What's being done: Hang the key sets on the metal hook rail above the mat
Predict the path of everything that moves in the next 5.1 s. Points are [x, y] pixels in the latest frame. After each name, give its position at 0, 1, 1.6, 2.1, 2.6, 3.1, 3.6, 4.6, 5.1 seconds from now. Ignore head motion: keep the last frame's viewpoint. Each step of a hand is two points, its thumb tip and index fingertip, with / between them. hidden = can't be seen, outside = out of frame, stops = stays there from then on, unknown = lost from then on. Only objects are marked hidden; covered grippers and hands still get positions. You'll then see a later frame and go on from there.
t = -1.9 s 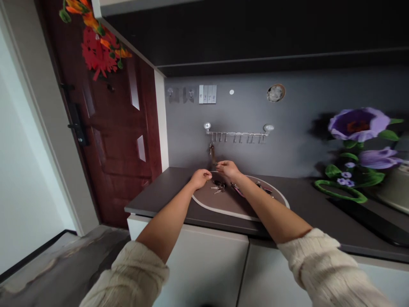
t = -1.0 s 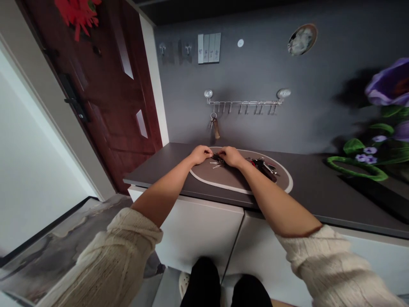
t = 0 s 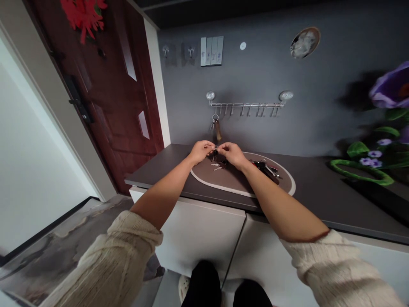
key set with black fob: [215, 154] [222, 137] [220, 119] stops
left hand: [215, 147]/[216, 148] [214, 150]/[216, 153] [214, 153]/[216, 156] [214, 153]/[216, 156] [214, 153]/[216, 154] [219, 158]/[219, 157] [222, 162]/[226, 160] [221, 156]/[220, 156] [220, 150]/[218, 151]
right hand: [218, 149]/[218, 150] [227, 132]/[227, 133] [225, 117]/[224, 115] unknown

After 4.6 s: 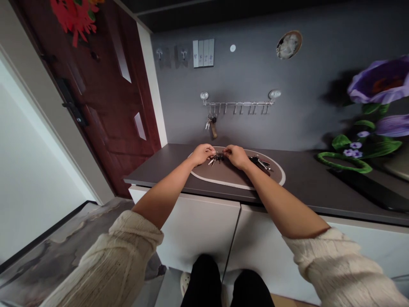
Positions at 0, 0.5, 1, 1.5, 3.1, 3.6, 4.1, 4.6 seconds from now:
bunch of silver keys: [214, 159] [216, 155] [218, 155] [219, 150] [220, 122] stops
left hand: [216, 152]/[215, 153] [215, 147]/[213, 148] [217, 148]/[215, 148] [215, 145]/[214, 147] [213, 147]/[214, 151] [213, 149]/[214, 152] [217, 154]/[217, 155] [225, 158]/[221, 159]
right hand: [225, 153]/[222, 152] [219, 150]/[218, 150] [219, 150]/[218, 152] [223, 145]/[223, 147] [222, 117]/[222, 119] [224, 123]/[225, 120] [228, 139]/[227, 137] [232, 152]/[229, 150]

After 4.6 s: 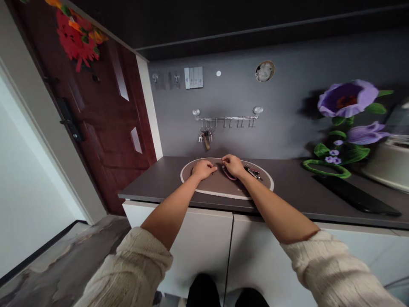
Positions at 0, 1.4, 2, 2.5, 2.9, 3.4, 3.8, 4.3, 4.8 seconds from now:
black-headed key on ring: [217, 167] [216, 161] [217, 162] [218, 153] [217, 139] [217, 130] [217, 130] stops
left hand: [217, 169]/[214, 170] [216, 162]/[215, 160] [218, 163]/[218, 160] [213, 161]/[214, 162] [213, 162]/[214, 164] stops
right hand: [223, 163]/[221, 161] [219, 159]/[218, 161] [219, 159]/[219, 160] [220, 150]/[221, 151] [220, 136]/[219, 137] [219, 126]/[218, 128] [220, 128]/[218, 129] [219, 130]/[217, 131] unknown

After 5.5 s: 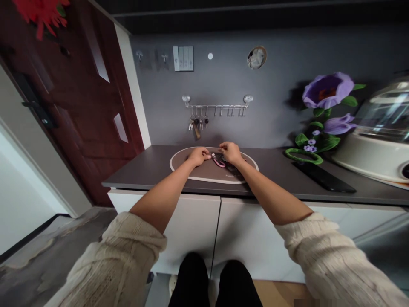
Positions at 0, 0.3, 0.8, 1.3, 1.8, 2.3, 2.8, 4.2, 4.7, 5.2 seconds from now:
key set with pink loop: [219, 160] [218, 162] [217, 160] [216, 160] [212, 160] [211, 160] [213, 156] [217, 135] [213, 125] [212, 125]
left hand: [211, 157]/[210, 155] [213, 158]/[212, 155] [212, 155]/[212, 157] [208, 151]/[210, 154] [207, 148]/[208, 150] [210, 146]/[209, 148] [215, 147]/[214, 147] [210, 146]/[212, 148] stops
right hand: [220, 149]/[218, 147] [221, 152]/[217, 151] [220, 153]/[217, 153] [220, 153]/[217, 153] [216, 151]/[213, 151] [214, 150]/[214, 152] [217, 144]/[217, 146] [222, 124]/[222, 126] [219, 117]/[218, 115] [218, 115]/[218, 115]

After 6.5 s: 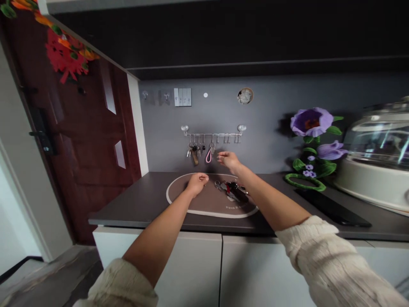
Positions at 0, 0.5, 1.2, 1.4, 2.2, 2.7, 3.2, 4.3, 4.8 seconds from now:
silver key on metal ring: [219, 185] [219, 185] [219, 184] [218, 181] [218, 177] [220, 174] [223, 159] [218, 150] [219, 150]
left hand: [209, 179]/[209, 179] [216, 181]/[215, 182] [214, 181]/[214, 181] [214, 178]/[214, 179] [217, 172]/[216, 173] [216, 172]/[216, 172] [213, 174]/[214, 175] stops
right hand: [218, 158]/[218, 155] [224, 178]/[222, 177] [223, 179]/[220, 179] [222, 179]/[220, 178] [220, 174]/[218, 174] [222, 170]/[222, 171] [226, 156]/[226, 156] [222, 145]/[221, 145] [221, 148]/[221, 148]

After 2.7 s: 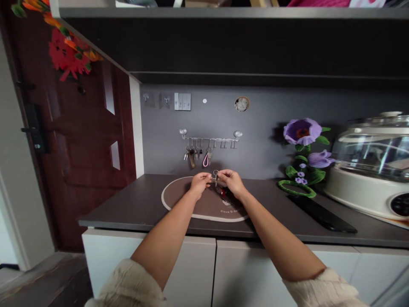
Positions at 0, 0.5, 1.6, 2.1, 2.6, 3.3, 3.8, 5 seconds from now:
silver key on metal ring: [216, 177] [219, 163] [215, 154] stops
key set with red tag: [222, 193] [222, 193] [222, 193] [222, 193] [222, 193] [222, 193] [222, 194] [215, 185]
left hand: [212, 176]/[211, 175] [209, 177]/[210, 179] [208, 179]/[210, 181] [208, 179]/[210, 181] [210, 180]/[211, 181] [214, 188]/[216, 187] [214, 189]/[216, 190] [214, 174]/[214, 176]
right hand: [218, 174]/[217, 175] [222, 160]/[222, 160] [218, 150]/[217, 149] [218, 153]/[217, 153] [221, 161]/[220, 160] [222, 184]/[221, 185] [221, 186]/[220, 187] [218, 179]/[216, 178]

